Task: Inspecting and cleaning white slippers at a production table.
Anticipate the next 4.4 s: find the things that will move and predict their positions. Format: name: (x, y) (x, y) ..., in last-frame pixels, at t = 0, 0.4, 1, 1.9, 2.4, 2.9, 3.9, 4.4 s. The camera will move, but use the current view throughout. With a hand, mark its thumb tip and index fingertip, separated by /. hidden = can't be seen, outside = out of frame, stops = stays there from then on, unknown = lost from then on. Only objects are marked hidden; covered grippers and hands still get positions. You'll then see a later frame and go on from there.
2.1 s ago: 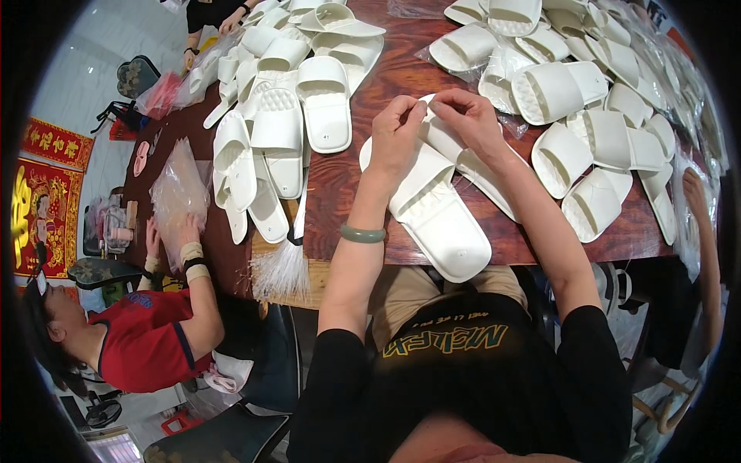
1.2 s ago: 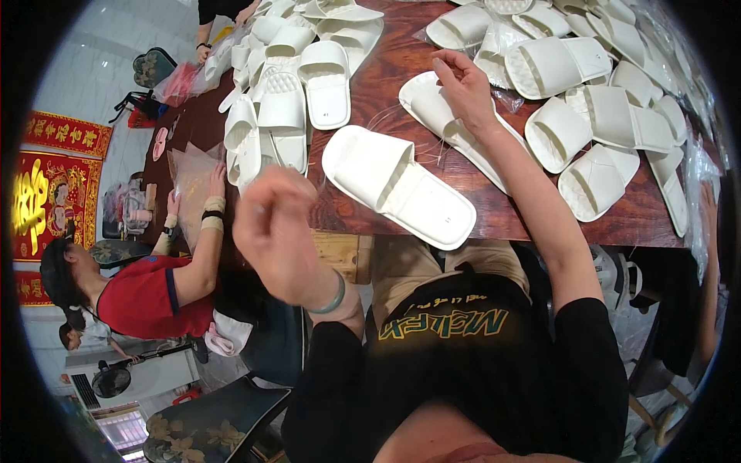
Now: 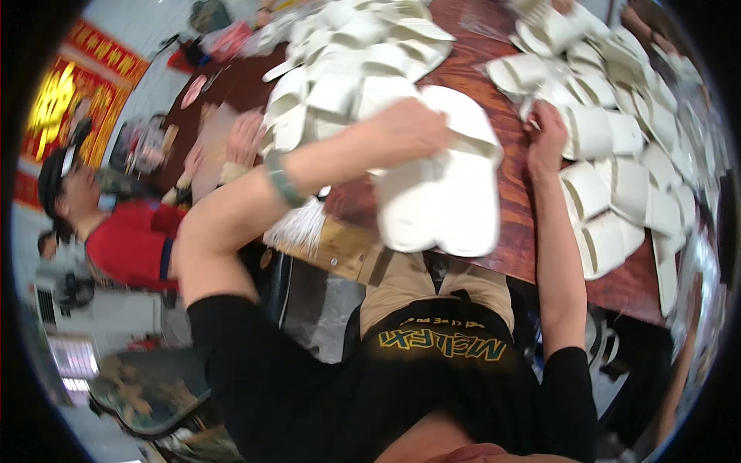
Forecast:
white slipper: (408, 191) (319, 56) hidden hidden hidden hidden (220, 167) (220, 167)
white slipper: (465, 171) (330, 56) (346, 53) stops
white slipper: (639, 194) (639, 194) (639, 194) (635, 206) (630, 206) (592, 177) (441, 182) (450, 179)
white slipper: (596, 131) (596, 131) (596, 131) (596, 131) (596, 131) (583, 135) (489, 160) (499, 167)
white slipper: (585, 191) (585, 191) (585, 191) (585, 191) (585, 191) (585, 191) (585, 191) (604, 177)
left hand: (425, 137)/(424, 134) (309, 31)/(314, 28) (474, 90)/(469, 87) (473, 140)/(461, 148) (473, 139)/(463, 144) (472, 140)/(464, 143) (399, 172)/(376, 149) (425, 166)/(432, 130)
right hand: (540, 102)/(533, 98) (476, 121)/(475, 122) (530, 115)/(538, 100) (632, 173)/(623, 147) (630, 176)/(624, 171) (602, 152)/(595, 150) (480, 192)/(475, 170) (584, 188)/(582, 172)

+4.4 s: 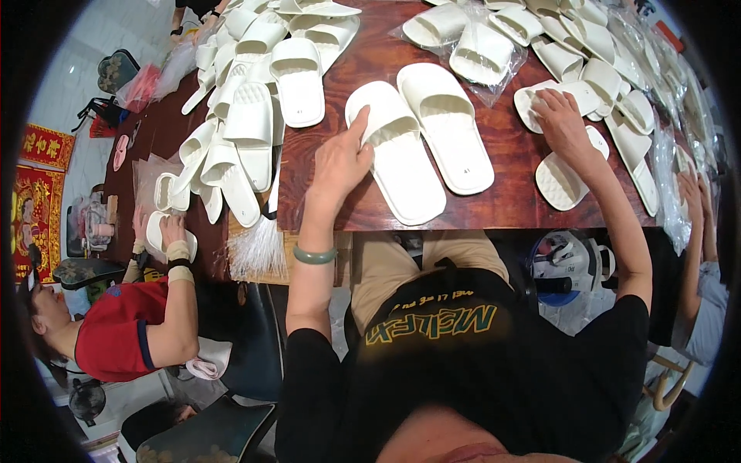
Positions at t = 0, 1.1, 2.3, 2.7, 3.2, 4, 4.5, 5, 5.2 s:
thin plastic loop tie: hidden (423, 221) (398, 112) (434, 150) (464, 130) (422, 68) (411, 64) (397, 65) (389, 69)
left hand: (365, 147)/(362, 108) (372, 141)/(390, 134) (396, 84)/(393, 97) (389, 84)/(387, 87) (384, 82)/(382, 89) (421, 67)/(423, 75) (412, 65)/(415, 72) (393, 56)/(397, 61) (384, 60)/(390, 64)
right hand: (536, 120)/(529, 104) (444, 214)/(433, 224) (408, 135)/(405, 147) (456, 162)/(452, 169) (530, 142)/(515, 127) (457, 136)/(446, 124) (451, 132)/(439, 116) (406, 77)/(409, 66) (396, 76)/(399, 69)

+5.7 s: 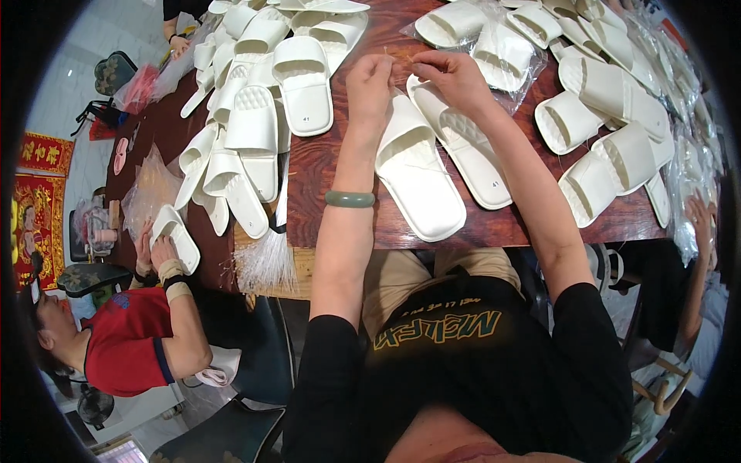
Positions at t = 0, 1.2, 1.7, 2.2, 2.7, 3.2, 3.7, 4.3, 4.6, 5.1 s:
thin plastic loop tie: (401, 63) (411, 65) (414, 64) (418, 63) (417, 67) (420, 66) (418, 67) (422, 67) (423, 67) (417, 45)
left hand: (390, 57)/(397, 58) (407, 62)/(409, 61) (411, 65)/(414, 59) (413, 69)/(417, 65) (415, 70)/(416, 62) (416, 70)/(417, 63) (416, 69)/(417, 62) (417, 70)/(418, 63) (419, 71)/(421, 65) (379, 50)/(384, 48)
right hand: (417, 68)/(413, 62) (417, 69)/(417, 70) (419, 67)/(418, 66) (420, 66)/(422, 66) (424, 71)/(426, 69) (426, 69)/(426, 68) (426, 71)/(426, 70) (426, 68)/(426, 68) (427, 67)/(428, 68) (451, 46)/(443, 49)

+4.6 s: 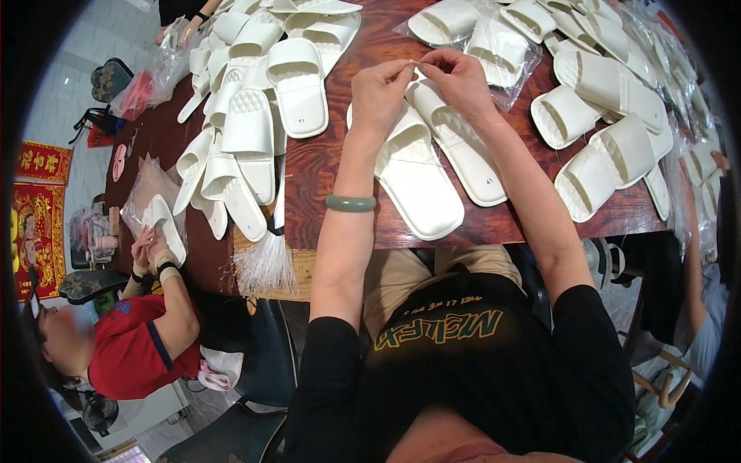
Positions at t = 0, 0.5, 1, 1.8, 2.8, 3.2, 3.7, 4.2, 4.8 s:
white slipper: (413, 171) (413, 171) (406, 168) (310, 139) (197, 130) stops
white slipper: (459, 142) (459, 142) (459, 142) (394, 175) (223, 134) stops
thin plastic loop tie: (417, 65) (410, 44) (419, 127) hidden hidden hidden hidden hidden hidden
left hand: (412, 70)/(415, 63) (372, 50)/(377, 48) (237, 455)/(276, 448) (346, 172)/(343, 177) (179, 216)/(184, 192) (327, 259)/(353, 231) (398, 246)/(393, 241) (417, 241)/(411, 248) (398, 240)/(397, 245)
right hand: (421, 65)/(422, 66) (444, 43)/(436, 46) (451, 46)/(441, 49) (458, 46)/(444, 46) (404, 70)/(400, 78) (393, 85)/(395, 84) (401, 93)/(401, 89) (407, 95)/(410, 96) (644, 103)/(643, 94)

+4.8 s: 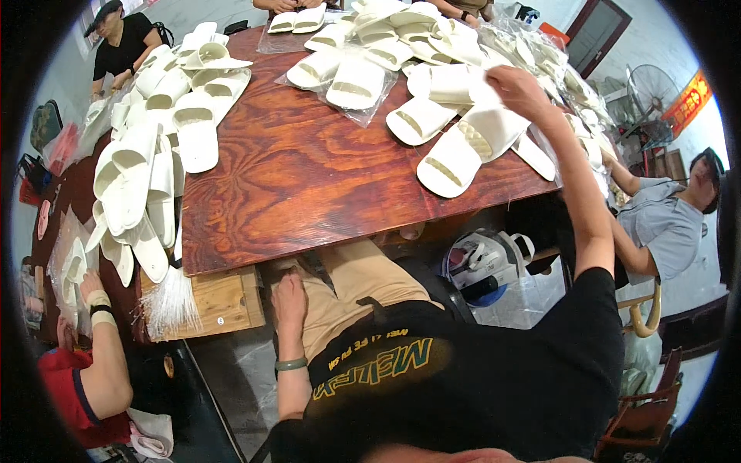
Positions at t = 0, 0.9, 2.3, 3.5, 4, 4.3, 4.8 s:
white slipper: (492, 130) (477, 125) (290, 202) (271, 189) stops
white slipper: (454, 84) (454, 84) (325, 156) (318, 147) stops
stack of clear plastic bags: hidden hidden (544, 48) (473, 147) (458, 152) (357, 81) (87, 152)
left hand: (293, 274)/(294, 282) (297, 284)/(295, 296) (292, 256)/(252, 235) (311, 283)/(318, 274) (452, 203)/(453, 200) (384, 150)/(391, 145) (115, 183)/(124, 166)
right hand: (491, 84)/(490, 77) (479, 104)/(472, 101) (345, 156)/(327, 144) (552, 144)/(566, 118) (536, 179)/(527, 143) (469, 138)/(448, 115) (120, 175)/(115, 172)

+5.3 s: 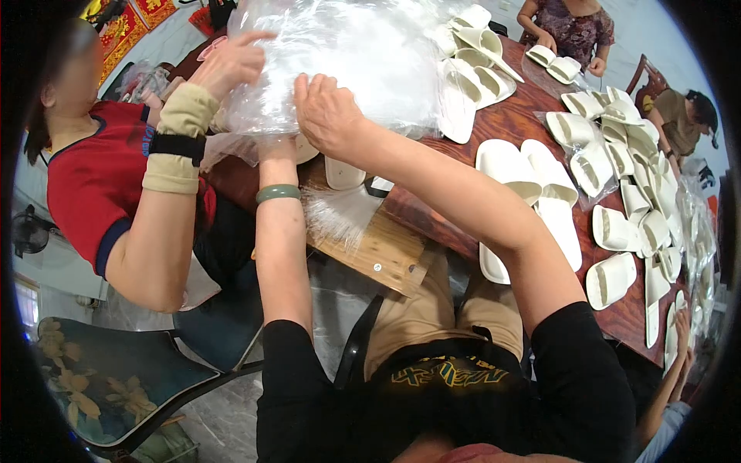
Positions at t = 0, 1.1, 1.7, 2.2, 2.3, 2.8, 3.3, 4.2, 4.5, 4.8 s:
white slipper: (505, 197) (505, 197) (506, 221) (505, 219) (503, 216) (506, 209) stops
stack of clear plastic bags: (336, 64) (348, 77) stops
thin plastic loop tie: hidden hidden (532, 252) (531, 264) (530, 263) (509, 228) (490, 193) (514, 159) (517, 139) (513, 131)
left hand: (214, 84)/(227, 73) (546, 205)/(566, 226) (550, 152)/(542, 166) (535, 164)/(529, 156) (527, 148)/(519, 148) (493, 123)/(482, 132) (485, 124)/(470, 136) (500, 145)/(496, 143) (496, 132)/(492, 130) (486, 124)/(482, 124)
right hand: (314, 113)/(316, 85) (519, 276)/(512, 249) (540, 254)/(524, 266) (542, 272)/(531, 292) (540, 272)/(529, 289) (533, 231)/(512, 235) (515, 196)/(496, 200) (526, 209)/(508, 217) (544, 219)/(529, 228) (549, 243)/(541, 248)

